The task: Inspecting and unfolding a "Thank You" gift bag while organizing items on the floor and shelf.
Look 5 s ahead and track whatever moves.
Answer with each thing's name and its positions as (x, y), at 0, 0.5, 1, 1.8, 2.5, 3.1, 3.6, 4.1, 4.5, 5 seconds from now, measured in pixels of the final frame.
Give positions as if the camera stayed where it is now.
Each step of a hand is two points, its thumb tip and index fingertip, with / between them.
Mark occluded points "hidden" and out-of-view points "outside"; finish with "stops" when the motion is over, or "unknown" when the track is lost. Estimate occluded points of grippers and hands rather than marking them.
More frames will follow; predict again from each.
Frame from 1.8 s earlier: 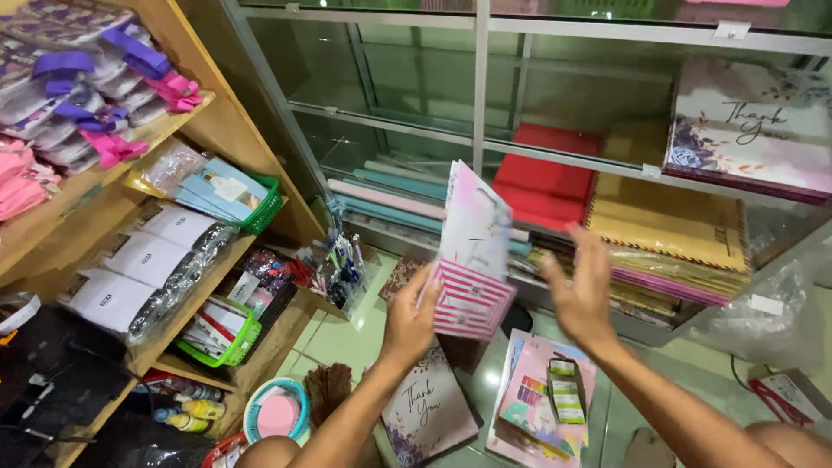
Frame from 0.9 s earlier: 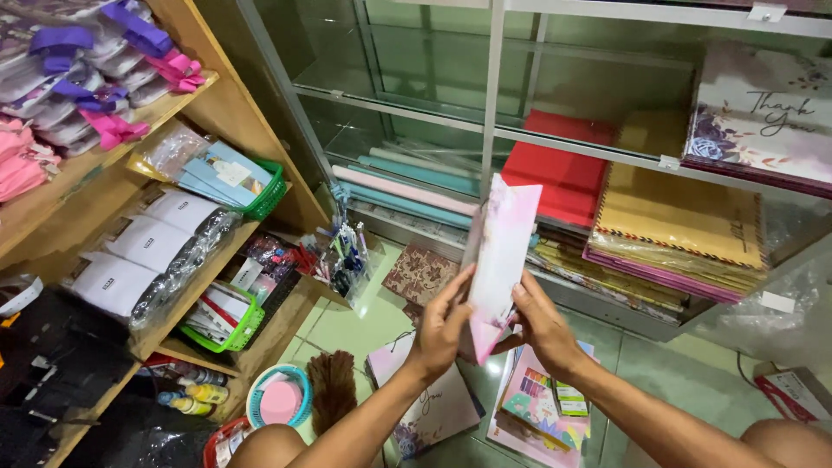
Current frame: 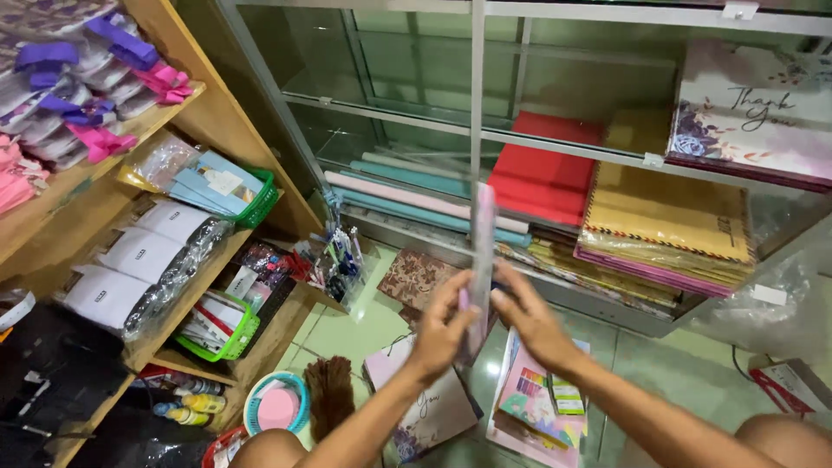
pink floral Thank You gift bag: (480, 270) (491, 281) (490, 288) (498, 283) (528, 234) (494, 288) (496, 323) (489, 312) (484, 306) (494, 313)
left hand: (475, 312)/(471, 275) (492, 328)/(484, 280) (502, 340)/(484, 285) (494, 341)/(486, 291) (488, 317)/(462, 284) (466, 321)/(483, 282) (471, 319)/(477, 296) (439, 304)/(429, 274) (442, 290)/(443, 283) (483, 317)/(494, 300)
right hand: (497, 299)/(502, 263) (504, 303)/(490, 275) (489, 320)/(488, 279) (508, 303)/(498, 276) (562, 264)/(555, 250) (510, 305)/(490, 283) (513, 302)/(501, 292) (537, 299)/(527, 256) (534, 295)/(532, 272) (495, 314)/(491, 285)

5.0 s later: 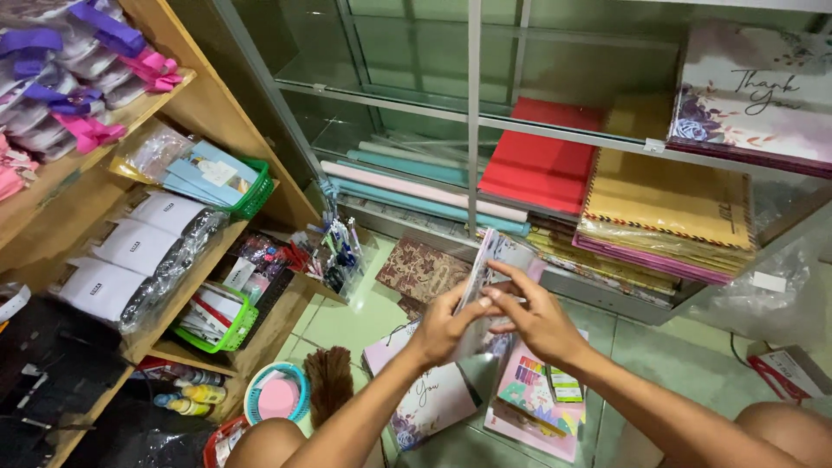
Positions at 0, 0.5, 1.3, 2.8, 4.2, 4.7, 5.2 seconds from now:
pink floral Thank You gift bag: (494, 296) (493, 298) (611, 143) (761, 89) stops
pink floral Thank You gift bag: (424, 389) (424, 389) (424, 389) (424, 389) (420, 290) (474, 310) (463, 279)
left hand: (483, 300)/(495, 283) (449, 286)/(458, 250) (562, 202)/(567, 177) (577, 237)/(559, 199) (399, 265)/(389, 259) (466, 299)/(465, 304) (452, 286)/(453, 290)
right hand: (495, 298)/(491, 268) (542, 286)/(541, 270) (713, 171)/(766, 115) (628, 236)/(633, 204) (451, 292)/(442, 268) (475, 282)/(461, 245) (522, 251)/(528, 237)

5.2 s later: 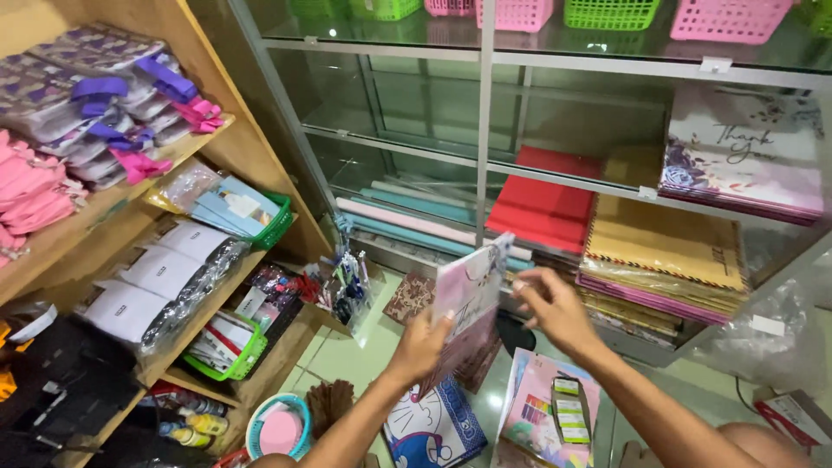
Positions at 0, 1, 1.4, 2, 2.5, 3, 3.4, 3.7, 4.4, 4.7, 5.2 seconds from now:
pink floral Thank You gift bag: (465, 309) (475, 335) (480, 337) (496, 324) (495, 323) (485, 315) (480, 301) (481, 312) (486, 335) (505, 336) (484, 296)
left hand: (455, 315)/(456, 320) (466, 315)/(447, 293) (447, 311)/(440, 316) (416, 293)/(404, 288) (496, 342)/(499, 320) (446, 317)/(438, 293) (430, 307)/(425, 295) (445, 308)/(441, 302) (464, 320)/(475, 314) (449, 305)/(421, 284) (494, 338)/(481, 304)
right hand: (522, 283)/(527, 270) (494, 344)/(478, 310) (487, 342)/(477, 311) (527, 318)/(512, 290) (500, 333)/(498, 295) (522, 311)/(524, 277) (540, 298)/(537, 282) (527, 308)/(524, 291) (518, 312)/(519, 275) (532, 316)/(530, 308) (484, 331)/(485, 300)

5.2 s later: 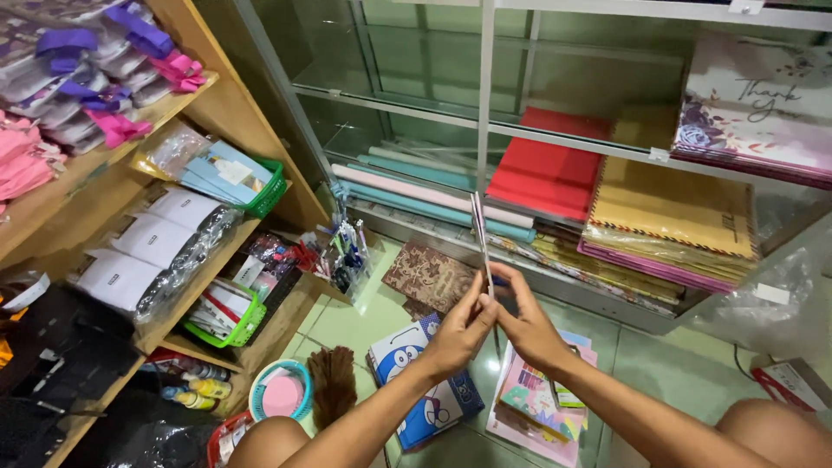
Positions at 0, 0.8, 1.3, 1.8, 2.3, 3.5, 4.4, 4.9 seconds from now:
pink floral Thank You gift bag: (486, 266) (481, 264) (473, 275) (499, 250) (527, 223) (476, 260) (498, 277) (486, 272)
left hand: (494, 309)/(482, 275) (465, 303)/(471, 266) (496, 334)/(499, 289) (487, 325)/(494, 321) (444, 269)/(381, 222) (465, 299)/(461, 262) (459, 286)/(476, 275) (443, 279)/(463, 277)
right hand: (485, 302)/(486, 270) (506, 288)/(499, 253) (499, 289)/(501, 257) (559, 252)/(555, 229) (603, 233)/(598, 207) (507, 288)/(488, 272) (479, 323)/(481, 297) (483, 314)/(491, 277)

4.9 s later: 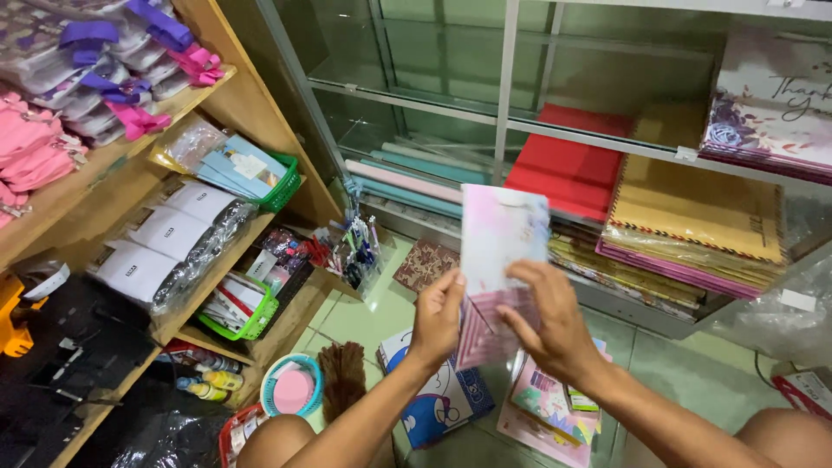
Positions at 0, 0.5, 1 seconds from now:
left hand: (457, 277)/(477, 275) (494, 312)/(504, 273) (458, 266)/(459, 253)
right hand: (498, 313)/(508, 276) (507, 313)/(508, 262) (565, 285)/(562, 245)

